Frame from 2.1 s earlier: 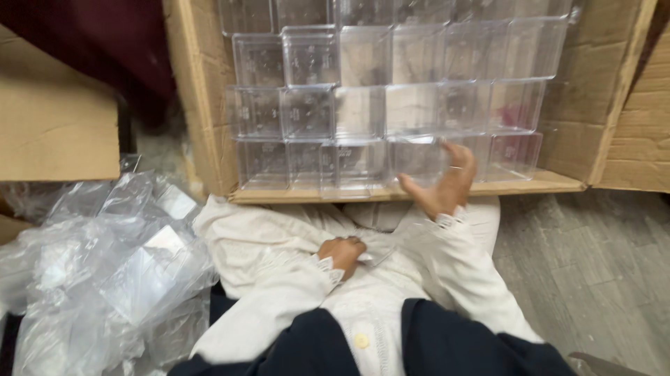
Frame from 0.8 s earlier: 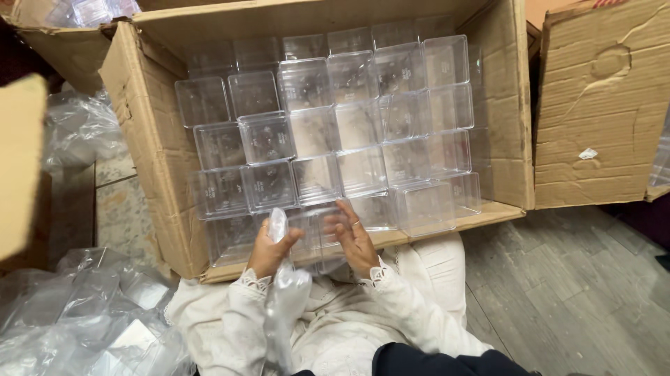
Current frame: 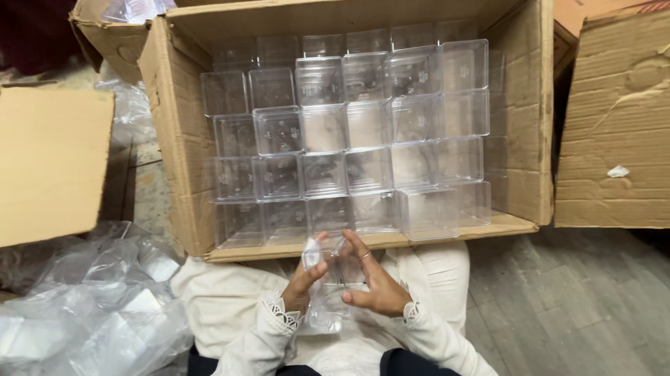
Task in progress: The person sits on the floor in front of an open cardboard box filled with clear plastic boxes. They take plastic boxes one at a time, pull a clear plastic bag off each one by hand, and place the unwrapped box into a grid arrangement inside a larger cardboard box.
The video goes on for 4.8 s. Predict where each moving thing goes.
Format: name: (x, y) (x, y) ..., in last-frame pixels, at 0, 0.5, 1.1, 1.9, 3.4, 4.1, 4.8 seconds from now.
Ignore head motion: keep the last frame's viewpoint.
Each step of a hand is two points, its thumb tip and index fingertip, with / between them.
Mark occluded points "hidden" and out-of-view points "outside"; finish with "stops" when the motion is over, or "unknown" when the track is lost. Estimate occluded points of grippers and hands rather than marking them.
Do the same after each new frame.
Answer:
bunch of clear plastic bags: (319, 298) (338, 270) (303, 288) (298, 312) (293, 262) (304, 269) (305, 270)
clear plastic box: (337, 261) (386, 215) (299, 251) (297, 287) (320, 222) stops
left hand: (323, 265)/(323, 231) (340, 253)/(336, 210) (293, 268)/(295, 218) (289, 262)/(308, 248) (264, 244)/(284, 225) (310, 258)/(306, 262) (318, 264)/(310, 255)
right hand: (342, 296)/(348, 231) (401, 248)/(401, 219) (326, 282)/(336, 230) (323, 321)/(320, 243) (317, 267)/(317, 240) (345, 250)/(343, 257) (351, 241)/(344, 248)

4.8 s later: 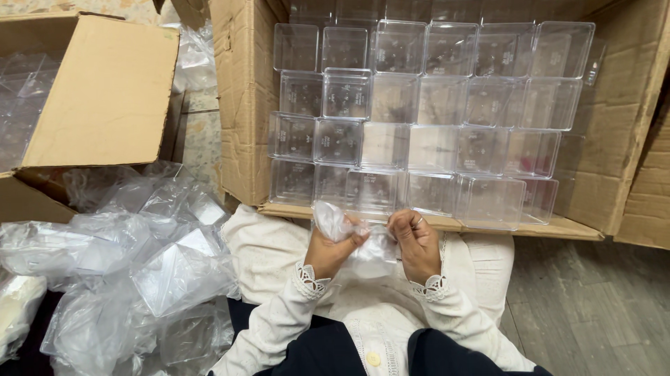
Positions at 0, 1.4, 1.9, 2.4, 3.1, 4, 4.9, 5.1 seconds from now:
bunch of clear plastic bags: (351, 238) (323, 190) (253, 265) (273, 297) (297, 232) (373, 248) (443, 259) (442, 260)
clear plastic box: (492, 203) (492, 203) (492, 203) (492, 203) (492, 203) (492, 203) (470, 301) (469, 306)
clear plastic box: (372, 194) (358, 207) (303, 277) (266, 200) hidden hidden hidden hidden
clear plastic bag: (377, 253) (357, 228) (304, 285) (262, 209) hidden hidden hidden hidden
clear plastic bag: hidden hidden hidden hidden hidden (397, 267) (461, 313) (460, 317)
left hand: (365, 234)/(357, 225) (335, 198)/(334, 195) (267, 261)/(277, 265) (253, 259)/(242, 237) (277, 210)/(287, 202) (379, 234)/(382, 246) (462, 262)/(461, 269) (455, 270)/(447, 274)
right hand: (402, 218)/(392, 224) (395, 189)/(392, 193) (314, 245)/(313, 252) (294, 264)/(292, 259) (324, 240)/(323, 208) (431, 235)/(418, 236) (515, 295)/(507, 295) (501, 299)/(495, 294)

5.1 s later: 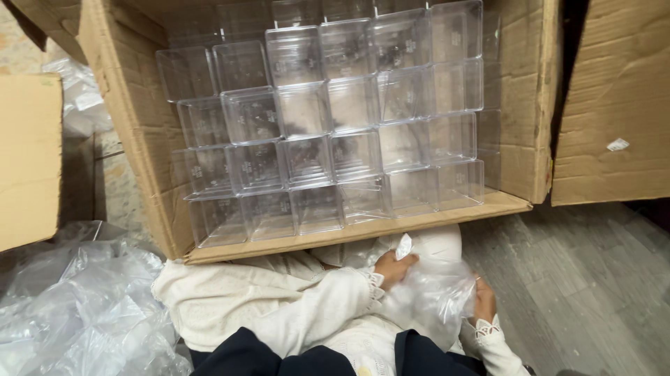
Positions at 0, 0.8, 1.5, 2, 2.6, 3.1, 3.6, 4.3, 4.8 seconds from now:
bunch of clear plastic bags: (403, 253) (345, 249) (265, 244) (275, 248) (212, 231) (258, 177) (255, 215) (161, 293) (75, 364)
clear plastic box: (434, 295) (56, 370) hidden hidden hidden hidden hidden hidden hidden
clear plastic bag: (431, 303) (63, 375) hidden hidden hidden hidden hidden hidden hidden
clear plastic box: (251, 116) (251, 116) (251, 116) (251, 116) (251, 116) (269, 111) (269, 196) (288, 280) (72, 315)
clear plastic bag: hidden hidden hidden (302, 254) (274, 249) (287, 131) (283, 204) (300, 281) (88, 323)
left hand: (417, 260)/(411, 264) (30, 374)/outside (258, 231)/(259, 214) (278, 226)/(276, 227) (220, 187)/(229, 181) (240, 92)/(244, 110) (244, 185)/(249, 198) (276, 281)/(276, 263) (42, 318)/(25, 350)
right hand: (466, 275)/(460, 271) (304, 274)/(310, 270) (286, 229)/(284, 218) (306, 215)/(308, 222) (311, 168)/(305, 161) (293, 85)/(295, 87) (298, 168)/(305, 180) (297, 195)/(295, 205) (288, 103)/(292, 60)

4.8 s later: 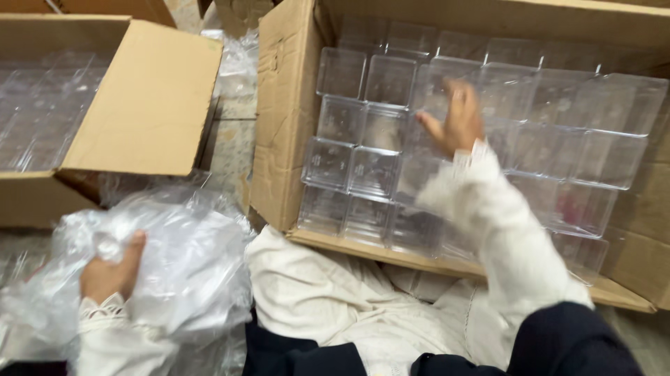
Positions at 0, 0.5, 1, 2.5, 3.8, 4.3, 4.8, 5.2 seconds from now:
bunch of clear plastic bags: (157, 287) (89, 268) (233, 287) (354, 234) (167, 335) (246, 313) (343, 285) (337, 283)
clear plastic box: (173, 245) (144, 259) hidden hidden hidden hidden hidden hidden
clear plastic bag: (176, 256) (148, 270) hidden hidden hidden hidden hidden hidden
clear plastic box: (448, 86) (457, 68) (500, 95) stops
clear plastic box: (417, 230) (417, 230) (388, 231) (387, 236) (112, 256) (71, 309) (68, 300) (68, 300)
clear plastic bag: hidden hidden hidden (386, 251) (119, 266) (76, 325) (68, 305) (68, 305)
left hand: (149, 238)/(126, 260) (91, 247)/(85, 262) (214, 252)/(225, 244) (359, 193)/(358, 197) (112, 282)/(105, 323) (51, 306)/(48, 321) (344, 250)/(345, 248) (328, 261)/(330, 255)
right hand: (414, 123)/(437, 87) (448, 114)/(472, 34) (386, 260)/(378, 204) (415, 210)/(415, 212) (338, 273)/(336, 260) (367, 261)/(368, 242) (370, 210)/(381, 182) (369, 184)/(387, 150)

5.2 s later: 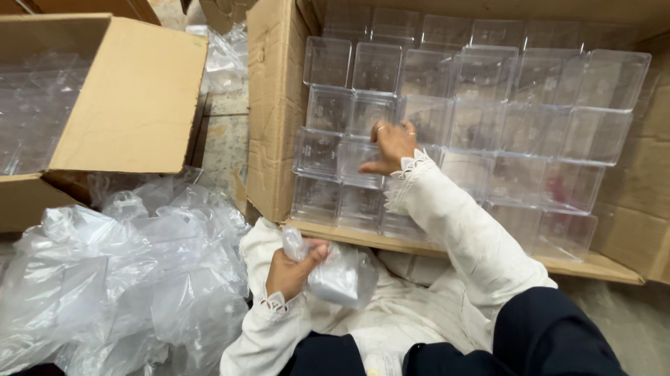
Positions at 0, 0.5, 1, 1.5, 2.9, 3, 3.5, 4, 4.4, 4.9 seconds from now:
bunch of clear plastic bags: (333, 272) (359, 246) (362, 259) (342, 237) (224, 251) (229, 239) (238, 234) (319, 260) (351, 263) (341, 290)
clear plastic box: (362, 164) (380, 214) (376, 216) (378, 228) (207, 172) (206, 166) (218, 180) stops
clear plastic bag: hidden hidden (380, 269) (370, 254) (211, 177) (204, 170) (219, 184) (212, 182) stops
clear plastic bag: hidden hidden hidden hidden hidden hidden hidden hidden (369, 258) (390, 273)
left hand: (323, 250)/(325, 245) (354, 237)/(355, 233) (365, 244)/(368, 250) (341, 203)/(344, 200) (202, 188)/(193, 202) (211, 173)/(198, 187) (223, 189)/(219, 190) (286, 209)/(297, 188) (357, 245)/(349, 246) (352, 261)/(353, 269)
right hand: (361, 172)/(377, 137) (393, 213)/(396, 194) (401, 236)/(396, 249) (420, 213)/(420, 207) (328, 245)/(328, 242) (336, 251)/(335, 247) (335, 254)/(337, 239) (337, 253)/(346, 209) (384, 235)/(381, 234) (424, 236)/(424, 239)

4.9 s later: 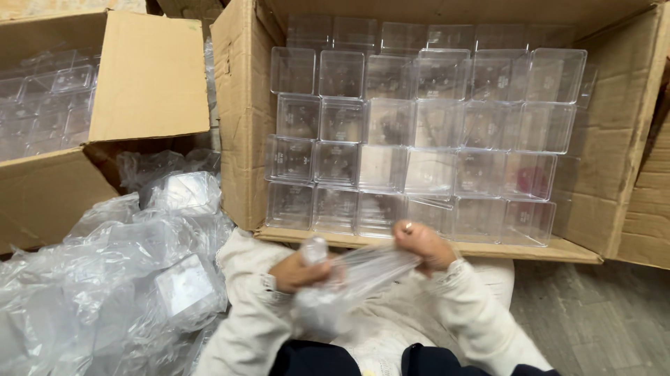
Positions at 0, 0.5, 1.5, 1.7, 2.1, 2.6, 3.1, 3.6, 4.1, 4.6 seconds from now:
bunch of clear plastic bags: (319, 292) (345, 214) (297, 223) (275, 242) (241, 272) (194, 312) (305, 246) (346, 242) (352, 247) (354, 253)
clear plastic box: (382, 168) (380, 169) (326, 194) (274, 297) (310, 327) (155, 242) (186, 234) stops
clear plastic bag: (366, 272) (377, 180) (327, 210) (275, 307) (311, 321) (152, 248) (183, 238) stops
left hand: (329, 262)/(331, 270) (352, 142)/(347, 137) (284, 187)/(291, 171) (244, 275)/(249, 269) (292, 307)/(301, 308) (160, 258)/(144, 284) (272, 230)/(277, 208) (342, 227)/(340, 216) (359, 243)/(357, 236) (357, 240)/(357, 244)
right hand: (399, 233)/(399, 236) (401, 153)/(407, 152) (367, 176)/(363, 173) (301, 260)/(296, 267) (301, 270)/(301, 275) (313, 261)/(310, 249) (310, 275)/(305, 249) (366, 234)/(363, 228) (382, 233)/(382, 239) (383, 226)/(378, 238)

